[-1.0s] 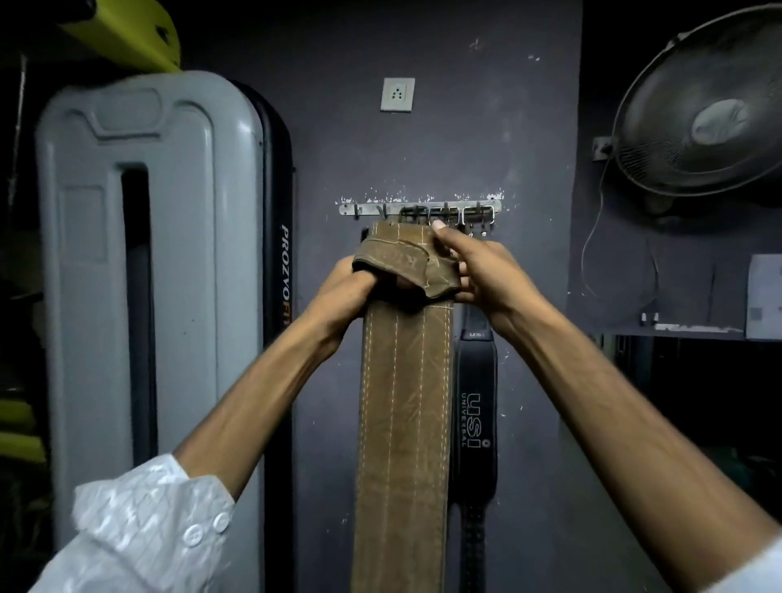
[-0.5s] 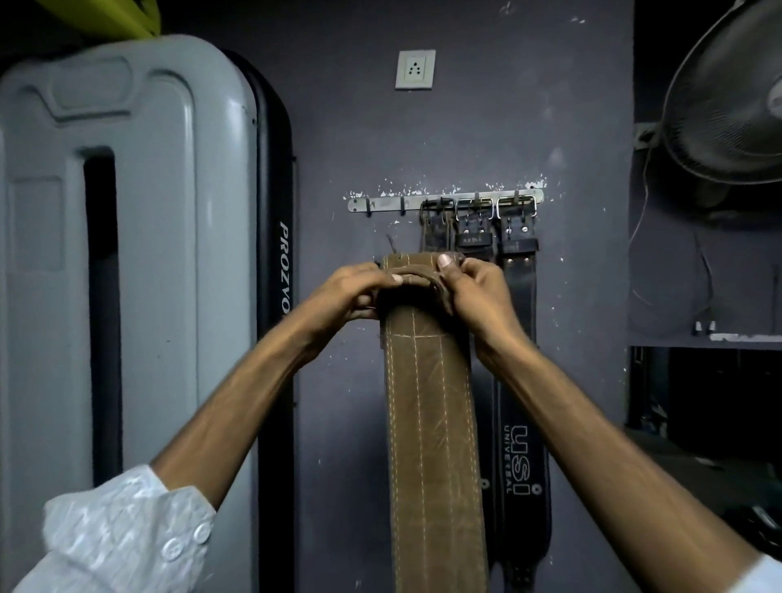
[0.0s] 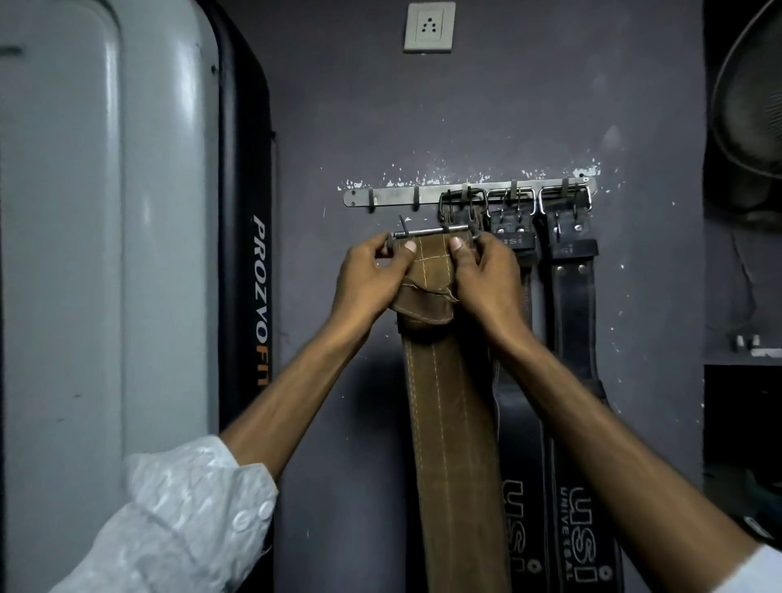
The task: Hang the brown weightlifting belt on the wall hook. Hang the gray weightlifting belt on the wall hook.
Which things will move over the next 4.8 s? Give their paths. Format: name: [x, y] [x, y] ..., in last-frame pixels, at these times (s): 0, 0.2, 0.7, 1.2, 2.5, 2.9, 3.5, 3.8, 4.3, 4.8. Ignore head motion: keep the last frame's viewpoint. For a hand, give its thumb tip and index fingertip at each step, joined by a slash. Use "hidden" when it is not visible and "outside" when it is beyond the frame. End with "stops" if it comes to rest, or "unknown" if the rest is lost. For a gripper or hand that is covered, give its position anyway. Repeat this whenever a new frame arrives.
brown leather weightlifting belt: [452, 422] [441, 366] [440, 324] [436, 338] [525, 186] stops
left hand: [414, 240]/[410, 248] [418, 223]/[416, 215] [413, 198]/[402, 185] [408, 226]/[389, 197] outside outside outside outside outside outside
right hand: [456, 238]/[460, 235] [452, 219]/[464, 207] [438, 191]/[450, 187] [435, 220]/[458, 187] outside outside outside outside outside outside

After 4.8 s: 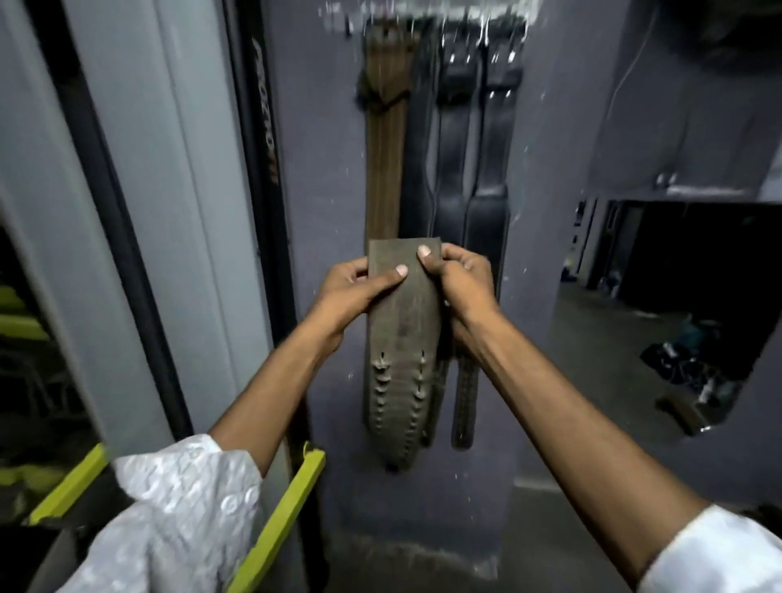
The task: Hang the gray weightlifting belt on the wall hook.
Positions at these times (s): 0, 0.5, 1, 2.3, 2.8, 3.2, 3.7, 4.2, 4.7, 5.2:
gray weightlifting belt: [403, 330] [440, 212] [417, 214] [392, 263] [345, 268] [361, 278] [393, 283] [360, 237] [364, 180] [368, 188]
left hand: [404, 274]/[402, 270] [448, 363]/[447, 327] outside [325, 38]/[356, 1] [310, 6]/[338, 18] [317, 62]/[339, 96] [377, 124]/[380, 117] [347, 127]/[343, 138] [335, 33]/[320, 22] [343, 57]/[322, 30]
right hand: [418, 257]/[411, 260] outside outside outside/[372, 51] [348, 61]/[335, 83] [381, 91]/[365, 69] [445, 82]/[417, 131] [372, 112]/[362, 132] [349, 33]/[360, 42] [356, 59]/[374, 28]

